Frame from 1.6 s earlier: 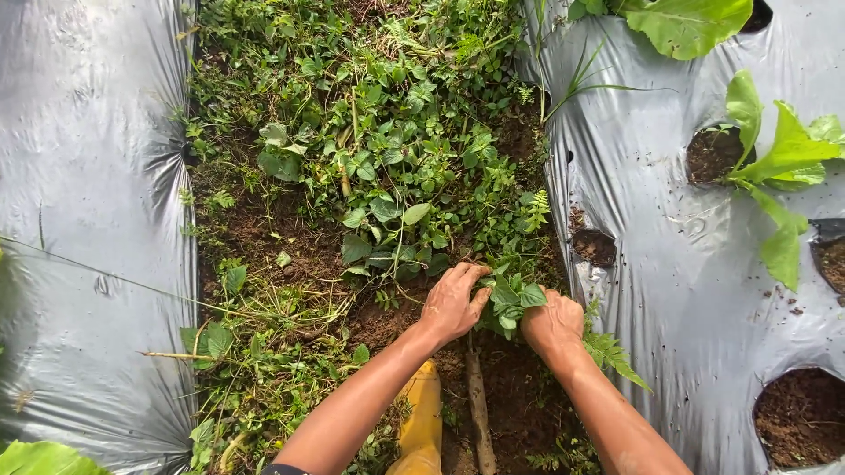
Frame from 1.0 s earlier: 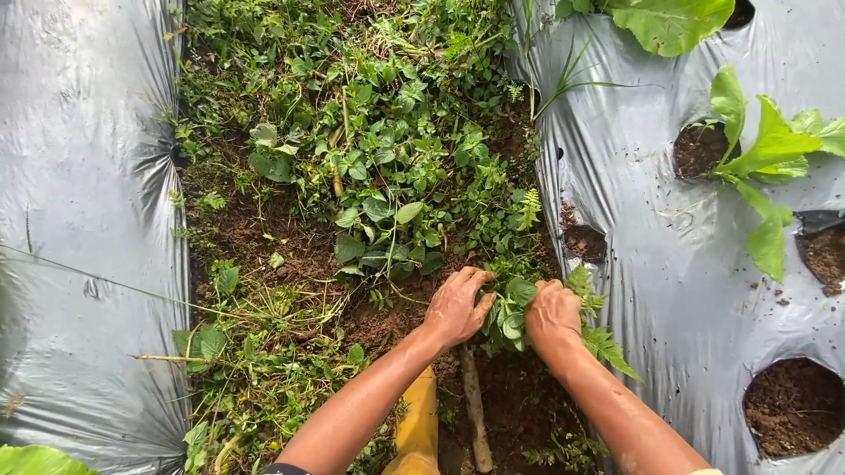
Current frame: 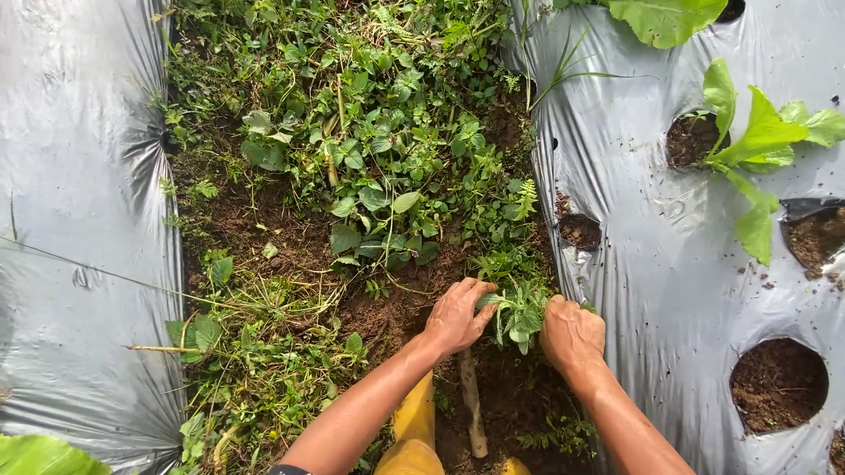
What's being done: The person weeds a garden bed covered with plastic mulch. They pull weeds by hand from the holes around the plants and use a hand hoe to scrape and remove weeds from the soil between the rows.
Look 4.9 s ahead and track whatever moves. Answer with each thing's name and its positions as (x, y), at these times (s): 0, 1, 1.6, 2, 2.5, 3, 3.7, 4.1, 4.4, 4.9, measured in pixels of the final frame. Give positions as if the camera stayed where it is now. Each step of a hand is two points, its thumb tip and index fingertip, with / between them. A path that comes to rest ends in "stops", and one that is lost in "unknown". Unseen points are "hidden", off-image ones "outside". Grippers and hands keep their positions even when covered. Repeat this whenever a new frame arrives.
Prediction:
hand hoe with wooden handle: (467, 375) (467, 375) (467, 375) (467, 375) (467, 375) (467, 375) (472, 360) (556, 370) (563, 331) (546, 345)
bunch of broad-leaved weeds: (519, 314) (522, 314) (458, 309) (257, 345) (200, 386) (208, 383) stops
left hand: (490, 307)/(493, 291) (481, 317)/(481, 297) (417, 333)/(419, 313) (243, 402)/(200, 371) (273, 401)/(253, 382) (293, 412)/(250, 382) (453, 336)/(449, 303) (519, 286)/(498, 238) (485, 304)/(488, 288) (471, 303)/(471, 293)
right hand: (560, 318)/(559, 322) (573, 328)/(565, 341) (467, 344)/(471, 348) (311, 372)/(313, 352) (355, 378)/(339, 349) (464, 413)/(491, 386) (468, 409)/(479, 398) (531, 427)/(562, 424) (540, 389)/(569, 385) (532, 402)/(560, 390)

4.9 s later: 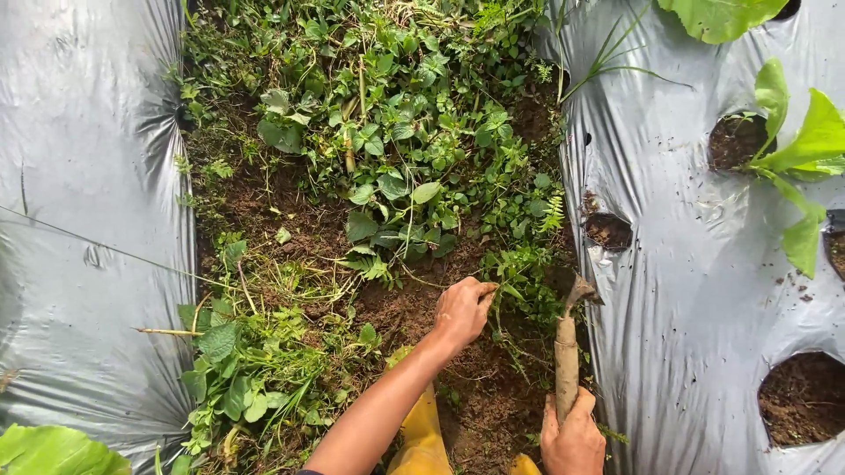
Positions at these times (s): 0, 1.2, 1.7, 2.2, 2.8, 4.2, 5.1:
hand hoe with wooden handle: (566, 343) (553, 370) (564, 374) (581, 308) (544, 278) (551, 351) (549, 382)
clump of small ferny weeds: (526, 277) (526, 277) (526, 277) (526, 277) (526, 277) (512, 299) (518, 297)
left hand: (493, 297)/(492, 287) (490, 300)/(491, 289) (487, 300)/(490, 288) (488, 301)/(490, 293) (463, 324)/(470, 317) (474, 338)/(478, 320) (535, 362)/(544, 311)
right hand: (550, 400)/(579, 389) (547, 437)/(570, 424) (545, 426)/(571, 421) (552, 359)/(580, 354) (540, 337)/(557, 337) (541, 416)/(559, 406) (533, 441)/(552, 437)

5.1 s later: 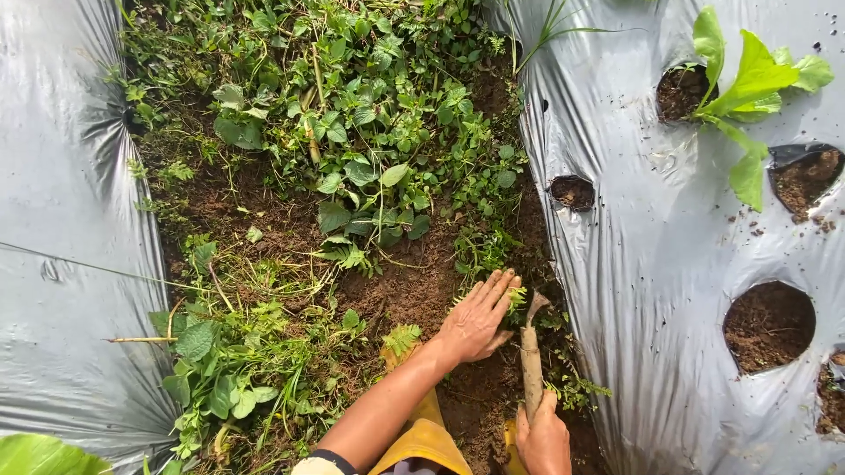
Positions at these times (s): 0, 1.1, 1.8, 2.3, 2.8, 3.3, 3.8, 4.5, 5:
hand hoe with wooden handle: (531, 350) (510, 368) (532, 310) (526, 289) (523, 316) (510, 338) (545, 266) (504, 224) (509, 247)
clump of small ferny weeds: (491, 270) (481, 285) (484, 259) (484, 259) (481, 271) (475, 282) (469, 271) (458, 259) (458, 259)
left hand: (514, 332)/(517, 281) (435, 298)/(470, 288) (432, 309)/(463, 283) (451, 285)/(449, 275) (441, 298)/(455, 286) (469, 315)/(489, 295) (461, 324)/(483, 302) (426, 308)/(439, 290) (451, 286)/(453, 281)
right hand: (521, 408)/(539, 403) (510, 430)/(530, 424) (520, 364)/(534, 361) (519, 348)/(531, 343) (511, 374)/(522, 371) (484, 390)/(494, 391) (513, 320)/(523, 320) (500, 251)/(518, 258) (504, 276)/(508, 290)

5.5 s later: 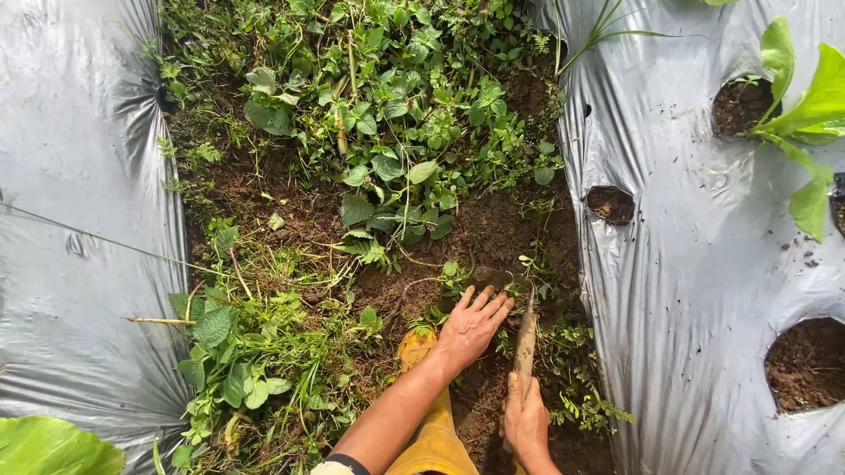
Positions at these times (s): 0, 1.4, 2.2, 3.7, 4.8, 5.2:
hand hoe with wooden handle: (527, 336) (531, 344) (540, 326) (544, 261) (504, 322) (499, 344)
clump of small ferny weeds: (462, 293) (474, 302) (460, 310) (436, 284) (414, 312) (411, 307)
left hand: (478, 325)/(513, 302) (461, 334)/(494, 317) (464, 352)/(497, 335) (423, 319)/(444, 289) (433, 357)/(463, 310) (440, 326)/(473, 297)
right hand: (514, 377)/(515, 382) (515, 375)/(518, 383) (528, 370)/(531, 382) (510, 303)/(516, 312) (492, 357)/(497, 364) (491, 390)/(495, 397)

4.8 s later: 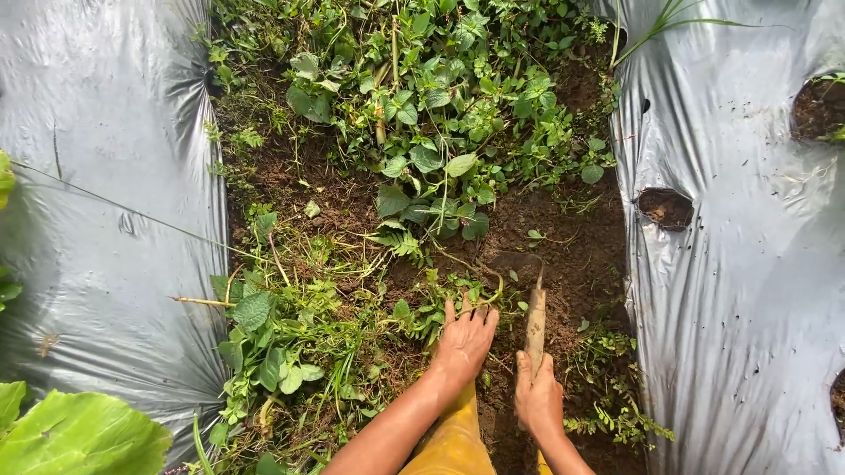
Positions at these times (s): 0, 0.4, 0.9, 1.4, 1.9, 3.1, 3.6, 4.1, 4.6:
hand hoe with wooden handle: (536, 317) (530, 339) (531, 351) (405, 298) (497, 293) (504, 337) stops
clump of small ferny weeds: (444, 301) (439, 295) (426, 297) (323, 242) (342, 256) (402, 243) stops
handful of thin weed sprigs: (618, 420) (618, 420) (618, 420) (618, 420) (618, 420) (618, 420) (621, 420) (634, 414) (634, 414)
left hand: (463, 349)/(496, 303) (471, 318)/(506, 290) (458, 309)/(474, 297) (341, 287)/(337, 270) (353, 299)/(318, 256) (505, 376)/(518, 357) (502, 374)/(517, 354) (501, 378)/(516, 355) (495, 375)/(516, 356)
right hand: (523, 352)/(528, 360) (520, 385)/(523, 393) (519, 386)/(519, 398) (415, 361)/(426, 358) (479, 346)/(486, 354) (588, 339)/(589, 340) (562, 413)/(552, 411) (586, 351)/(583, 340) (539, 352)/(554, 327)

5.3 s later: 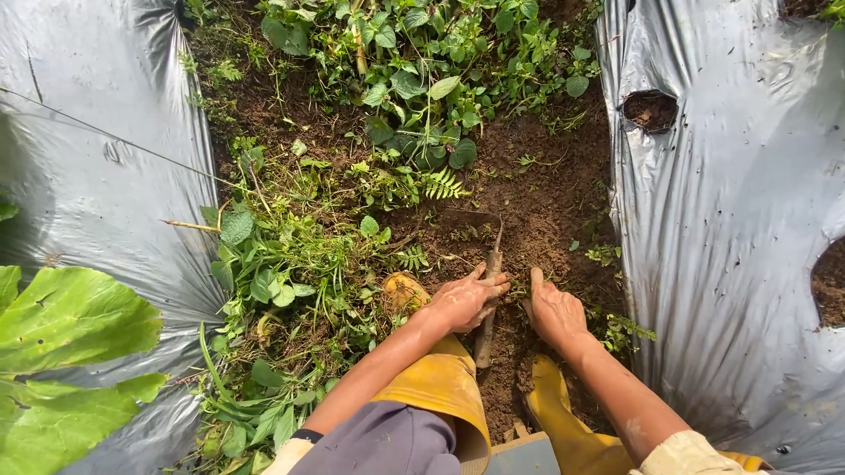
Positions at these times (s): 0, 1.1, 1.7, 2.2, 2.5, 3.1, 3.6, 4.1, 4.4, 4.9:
handful of thin weed sprigs: (621, 330) (608, 328) (597, 318) (585, 309) (582, 296) (587, 276) (575, 259) (572, 259) (583, 266) (583, 342)
left hand: (486, 303)/(509, 283) (537, 311)/(546, 295) (516, 323)/(522, 295) (517, 323)/(521, 297) (516, 324)/(520, 299) (523, 324)/(519, 300) (514, 319)/(520, 295) (514, 319)/(522, 295) (521, 321)/(527, 298) (524, 319)/(524, 303)
right hand: (534, 306)/(532, 278) (635, 363)/(639, 332) (610, 341)/(610, 342) (604, 336)/(604, 321) (599, 322)/(601, 300) (588, 299)/(602, 301) (596, 278)/(599, 274) (604, 273)/(601, 252) (604, 288)/(613, 288) (614, 361)/(610, 353)

